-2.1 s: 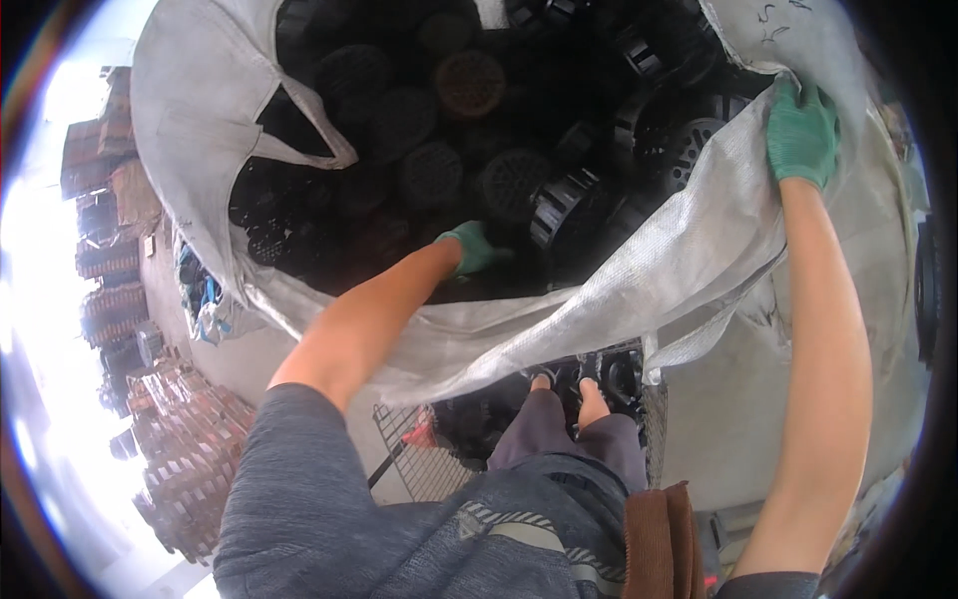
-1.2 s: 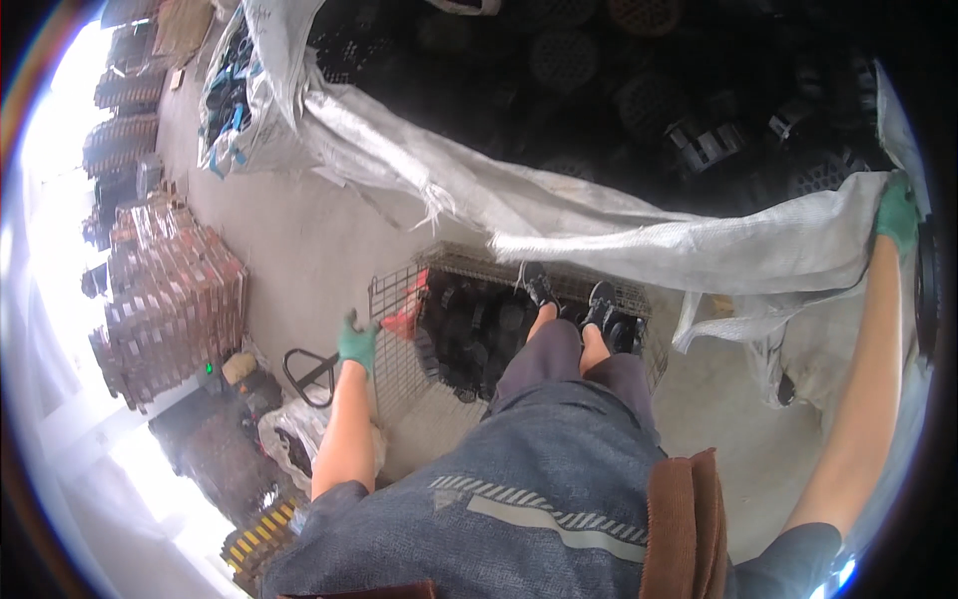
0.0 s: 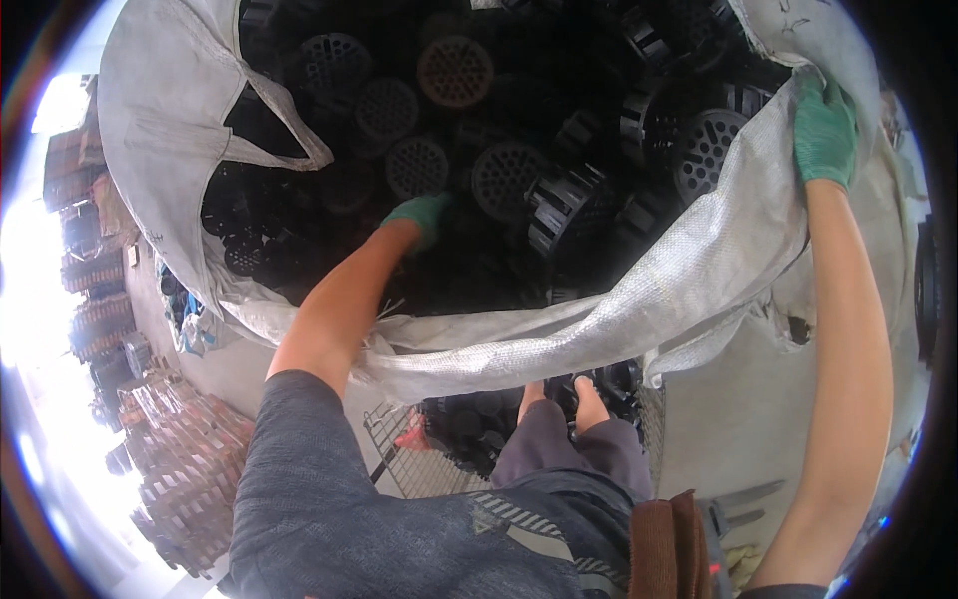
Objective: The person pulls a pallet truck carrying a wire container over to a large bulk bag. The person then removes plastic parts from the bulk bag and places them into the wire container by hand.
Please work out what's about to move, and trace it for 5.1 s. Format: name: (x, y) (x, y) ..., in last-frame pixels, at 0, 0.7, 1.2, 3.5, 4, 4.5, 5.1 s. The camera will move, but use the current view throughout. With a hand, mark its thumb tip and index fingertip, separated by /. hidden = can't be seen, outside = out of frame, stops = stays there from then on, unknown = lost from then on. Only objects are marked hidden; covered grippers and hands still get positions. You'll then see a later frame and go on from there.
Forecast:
bunch of black perforated plastic parts: hidden (266, 304) (194, 405) hidden hidden hidden hidden
left hand: (442, 229)/(450, 197) (240, 311)/(217, 287) (165, 413)/(130, 386) (326, 240)/(308, 193) (358, 488)/(320, 458) (370, 450)/(322, 429) (500, 318)/(471, 265)

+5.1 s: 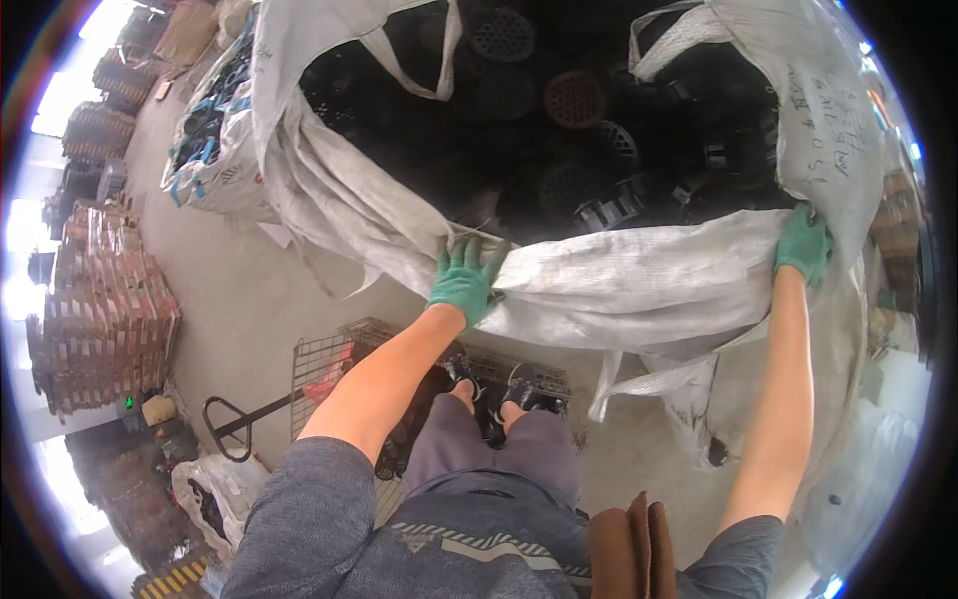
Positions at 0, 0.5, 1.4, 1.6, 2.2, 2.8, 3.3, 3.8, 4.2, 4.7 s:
black round perforated plastic part: hidden hidden hidden hidden hidden (636, 209) (616, 274) (557, 346) (386, 371) hidden
black round perforated plastic part: (729, 237) (729, 237) (729, 237) (729, 237) (729, 237) (728, 245) (732, 240) (619, 325) (404, 349) hidden
left hand: (501, 294)/(505, 238) (497, 285)/(511, 233) (643, 325)/(654, 266) (660, 321)/(680, 281) (758, 279)/(747, 235) (630, 225)/(617, 195) (595, 296)/(609, 274) (564, 364)/(598, 251) (391, 393)/(376, 361) (332, 458)/(327, 436)
right hand: (804, 201)/(819, 207) (721, 222)/(732, 220) (741, 258)/(748, 265) (771, 298)/(770, 312) (756, 278)/(777, 271) (753, 254)/(758, 244) (722, 257)/(753, 238) (625, 365)/(632, 317) (670, 240)/(670, 211) (710, 254)/(720, 249)

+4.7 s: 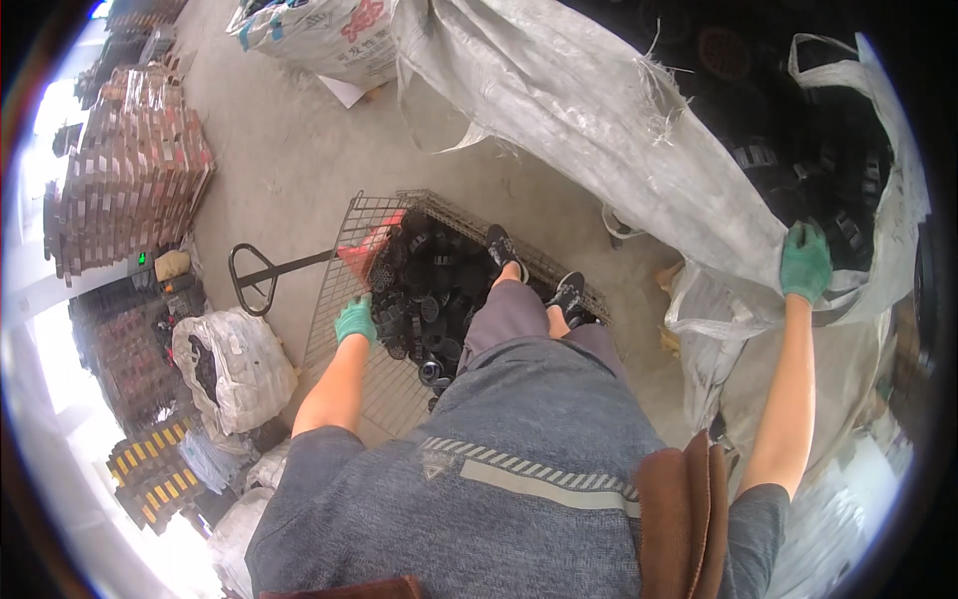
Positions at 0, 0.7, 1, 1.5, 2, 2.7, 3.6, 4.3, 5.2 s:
bunch of black perforated plastic parts: hidden hidden hidden (762, 172) (751, 133) (491, 149) outside (362, 250) hidden
left hand: (368, 324)/(368, 300) (757, 196)/(764, 154) (752, 184)/(760, 158) (742, 180)/(759, 158) (736, 116)/(745, 99) (410, 205)/(407, 148) outside (349, 248)/(345, 232) (804, 157)/(802, 168)
right hand: (797, 224)/(802, 224) (784, 218)/(793, 213) (785, 219)/(793, 213) (793, 218)/(796, 212) (777, 205)/(783, 199) (787, 201)/(788, 195) (786, 210)/(788, 205) (791, 214)/(793, 209) (785, 218)/(805, 215)

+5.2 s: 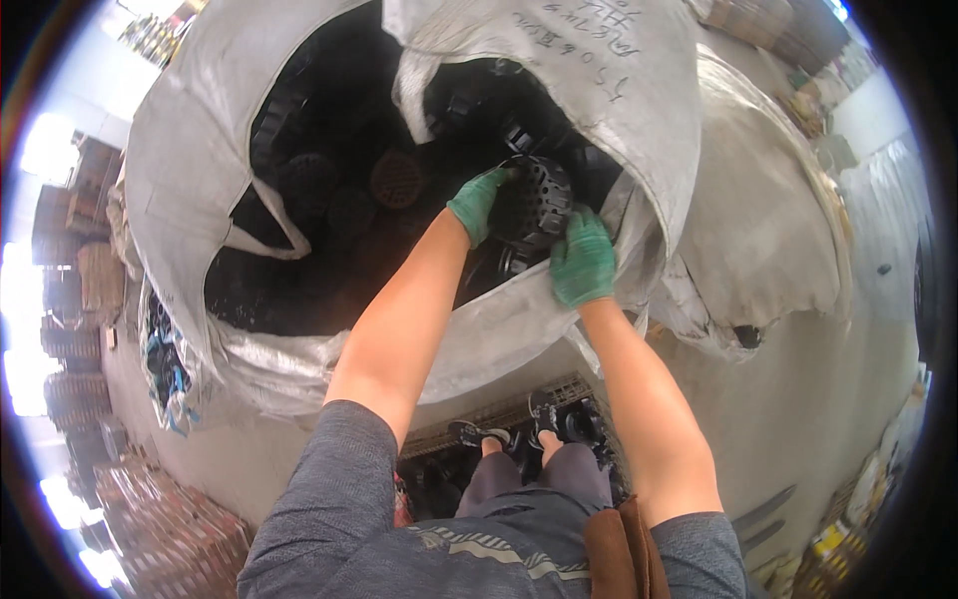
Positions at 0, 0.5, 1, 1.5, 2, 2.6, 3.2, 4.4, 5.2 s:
bunch of black perforated plastic parts: (530, 201) (516, 207) (504, 190) (355, 318) (318, 568) (360, 521) (503, 366) (412, 475) hidden
left hand: (519, 170)/(532, 175) (490, 185)/(505, 175) (483, 178)/(498, 174) (298, 294)/(319, 267) (285, 564)/(285, 552) (347, 530)/(342, 527) (485, 359)/(478, 335) (364, 477)/(379, 423) (348, 516)/(322, 504)
right hand: (558, 240)/(569, 212) (556, 245)/(561, 219) (557, 236)/(560, 215) (551, 241)/(565, 214) (562, 216)/(565, 193) (563, 225)/(569, 201) (567, 201)/(565, 179) (430, 394)/(426, 357) (553, 223)/(564, 217)

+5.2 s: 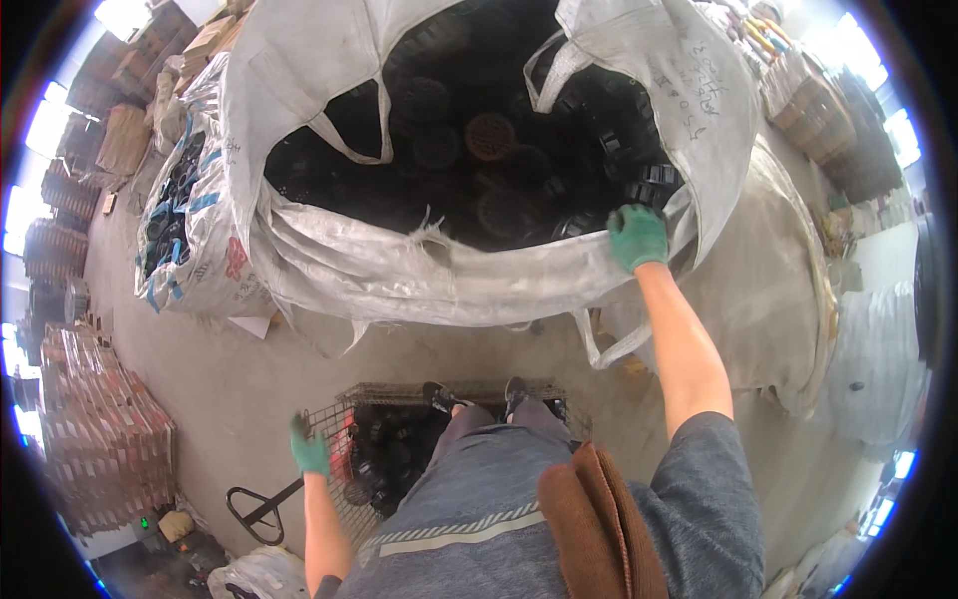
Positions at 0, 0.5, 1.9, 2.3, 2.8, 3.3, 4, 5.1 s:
black round perforated plastic part: hidden hidden (542, 199) (445, 85) (397, 309) hidden hidden hidden
black round perforated plastic part: hidden hidden hidden hidden hidden hidden (563, 198) (362, 483)
left hand: (317, 430)/(295, 410) (596, 235)/(576, 211) (530, 217)/(530, 206) (415, 99)/(426, 76) (378, 286)/(378, 275) (550, 193)/(567, 178) (579, 226)/(586, 215) (345, 488)/(343, 465)
right hand: (613, 216)/(620, 217) (612, 231)/(617, 235) (614, 228)/(619, 229) (601, 229)/(608, 235) (595, 229)/(600, 230) (598, 231)/(602, 230) (607, 234)/(613, 237) (654, 224)/(650, 208)

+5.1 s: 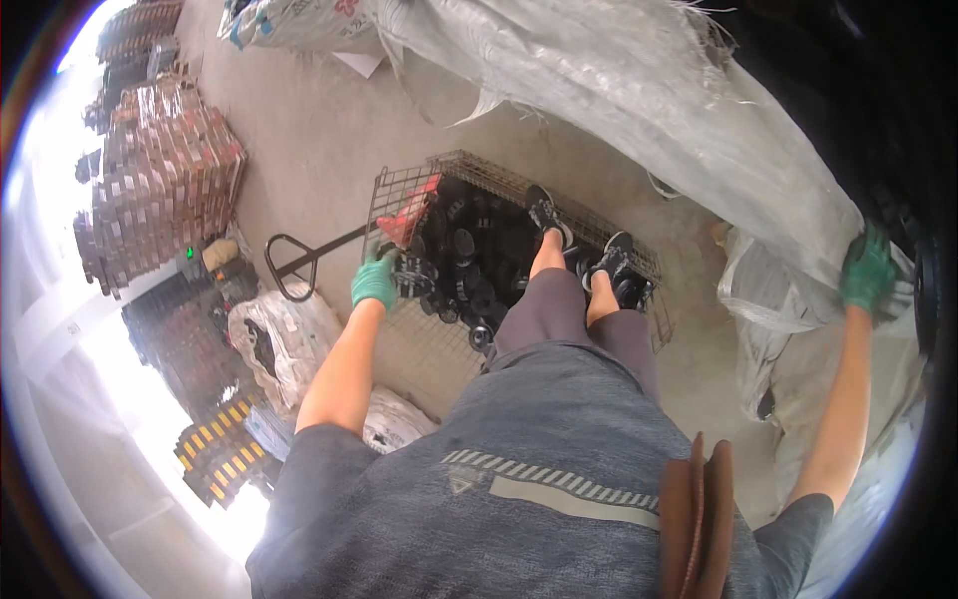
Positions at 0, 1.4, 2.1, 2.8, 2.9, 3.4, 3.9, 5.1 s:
black round perforated plastic part: hidden (739, 56) (391, 236) hidden hidden hidden hidden hidden
left hand: (389, 276)/(398, 248) (738, 50)/(746, 32) (381, 240)/(386, 211) (702, 91)/(726, 98) (700, 74)/(719, 70) (412, 181)/(396, 131) (686, 0)/outside (777, 117)/(807, 115)
right hand: (864, 235)/(871, 215) (849, 221)/(856, 213) (854, 221)/(859, 217) (850, 226)/(855, 218) (850, 226)/(855, 218) (847, 227)/(854, 218) (849, 234)/(855, 227) (854, 224)/(858, 224)

